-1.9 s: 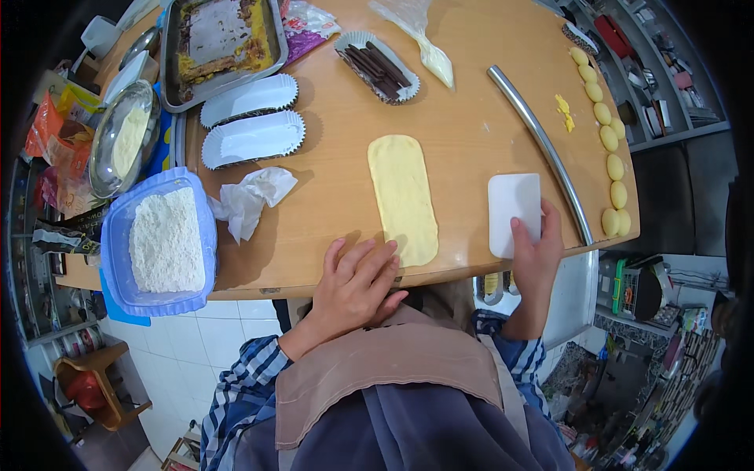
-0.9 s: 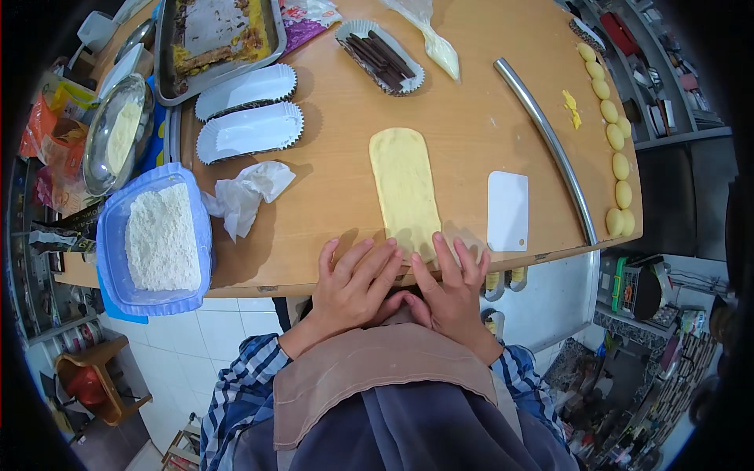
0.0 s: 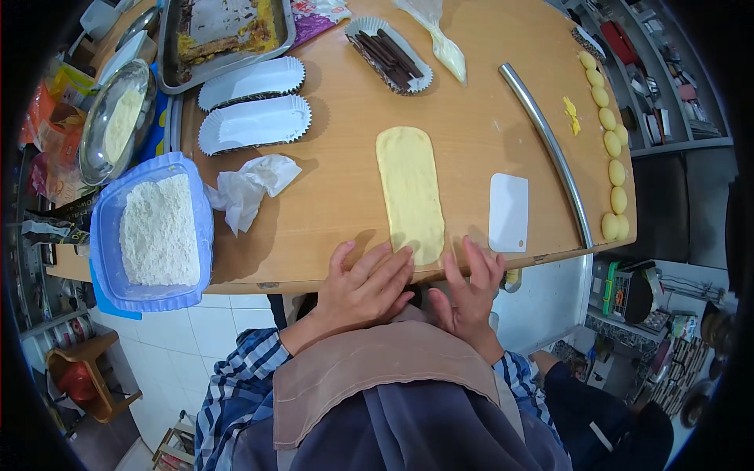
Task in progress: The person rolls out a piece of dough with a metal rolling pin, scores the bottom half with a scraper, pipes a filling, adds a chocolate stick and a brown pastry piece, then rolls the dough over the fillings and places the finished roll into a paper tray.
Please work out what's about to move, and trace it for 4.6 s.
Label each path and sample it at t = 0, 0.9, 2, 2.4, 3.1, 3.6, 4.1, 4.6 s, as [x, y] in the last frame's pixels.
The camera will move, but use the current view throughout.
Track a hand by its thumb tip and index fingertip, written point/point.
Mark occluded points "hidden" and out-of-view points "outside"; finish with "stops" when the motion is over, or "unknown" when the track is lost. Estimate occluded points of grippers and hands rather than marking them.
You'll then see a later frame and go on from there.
white plastic dough scraper: [508, 213] [507, 204] [423, 238] [417, 241] [406, 241] [412, 242] [436, 254] [423, 246]
left hand: [406, 289]/[405, 267] [380, 264]/[375, 241] [391, 268]/[390, 237] unknown
right hand: [424, 291]/[439, 259] [496, 218]/[529, 195] [430, 257]/[454, 198] [426, 260]/[448, 200] [412, 274]/[426, 214] [416, 271]/[434, 214] [438, 275]/[473, 218] [426, 267]/[454, 209]

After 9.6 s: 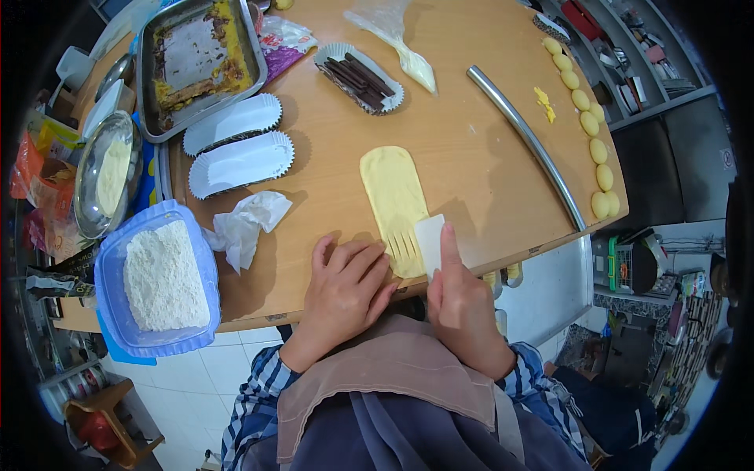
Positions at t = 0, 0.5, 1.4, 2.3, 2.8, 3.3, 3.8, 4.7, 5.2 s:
white plastic dough scraper: [432, 250] [450, 255] [467, 262] [448, 248] [481, 263] [538, 204] [518, 192] stops
left hand: [388, 288]/[387, 261] [389, 289]/[388, 265] [389, 288]/[387, 264] [389, 288]/[387, 264] [386, 288]/[386, 263] [381, 279]/[379, 260] [372, 270]/[371, 249] unknown
right hand: [442, 280]/[452, 226] [455, 273]/[474, 224] [468, 279]/[491, 228] [453, 278]/[463, 229] [485, 277]/[503, 228] [535, 210]/[559, 179] [530, 199]/[548, 180] [536, 186]/[548, 171] [409, 60]/[427, 54]

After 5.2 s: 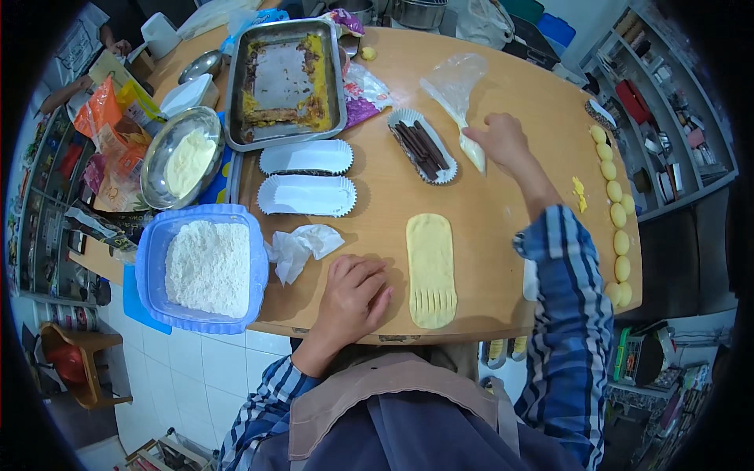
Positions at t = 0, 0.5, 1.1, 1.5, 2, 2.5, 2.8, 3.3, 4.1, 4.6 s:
piping bag of cream filling: [462, 122] [532, 122] [493, 225] [457, 208] [443, 211] [463, 212] [470, 211] [457, 211] [435, 211] [450, 216]
right hand: [468, 136]/[484, 133] [517, 114]/[513, 117] [503, 188]/[495, 214] [461, 178]/[460, 204] [442, 183]/[446, 211] [451, 190]/[451, 219] [470, 187]/[464, 221] [462, 186]/[458, 219] [446, 189]/[443, 225] [464, 193]/[461, 228]

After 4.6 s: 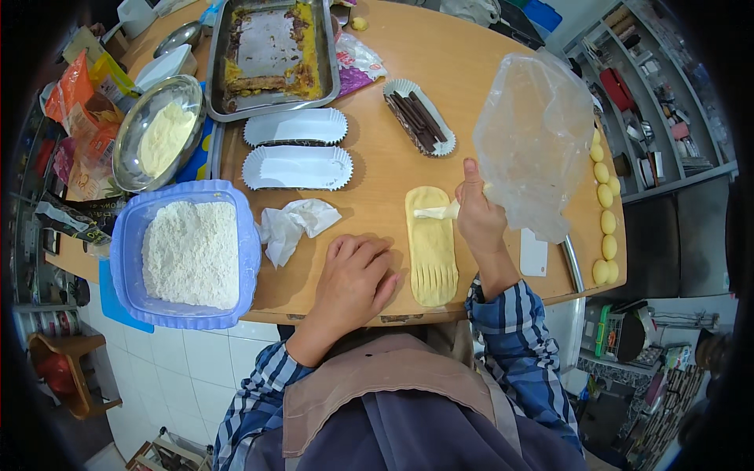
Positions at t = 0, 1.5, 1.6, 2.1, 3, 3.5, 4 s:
piping bag of cream filling: [492, 185] [485, 94] [495, 84] stops
dark chocolate stick pieces: hidden hidden hidden hidden [430, 138] [437, 139] [428, 223]
right hand: [465, 166]/[460, 201] [456, 108]/[467, 95] [446, 116]/[454, 102] [425, 151]/[434, 139] [424, 154]/[432, 143] [440, 155]/[449, 147] [434, 233]/[437, 223]

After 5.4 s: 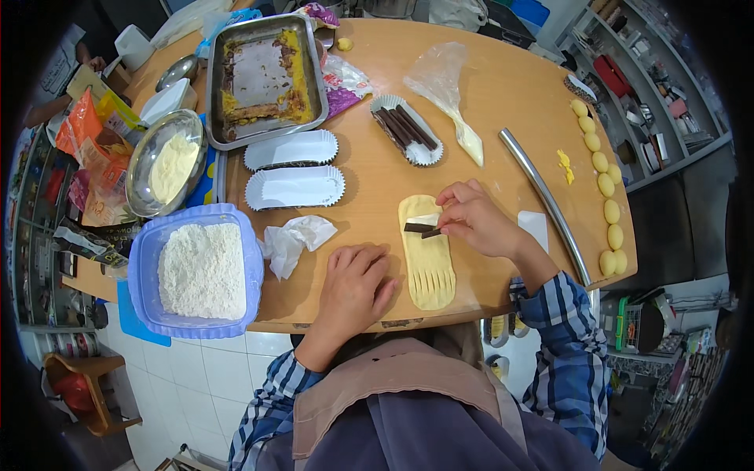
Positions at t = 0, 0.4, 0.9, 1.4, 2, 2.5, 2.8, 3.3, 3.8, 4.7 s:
brown oblong pastry piece: [251, 112] [251, 112] [251, 112] [251, 112] [249, 115] [339, 82] [425, 180] [427, 219] stops
left hand: [390, 284]/[387, 261] [391, 284]/[387, 260] [393, 284]/[390, 261] [399, 284]/[393, 263] [402, 282]/[397, 260] [398, 282]/[392, 263] [395, 282]/[389, 264] [391, 281]/[385, 263] [395, 270]/[391, 242] [323, 268]/[303, 239]
right hand: [447, 232]/[443, 228] [443, 226]/[444, 221] [449, 206]/[452, 197] [321, 111]/[321, 100] [276, 120]/[281, 102] [365, 83]/[365, 76] [455, 188]/[454, 172] [449, 228]/[451, 209] [451, 227]/[447, 210] [458, 232]/[447, 207]

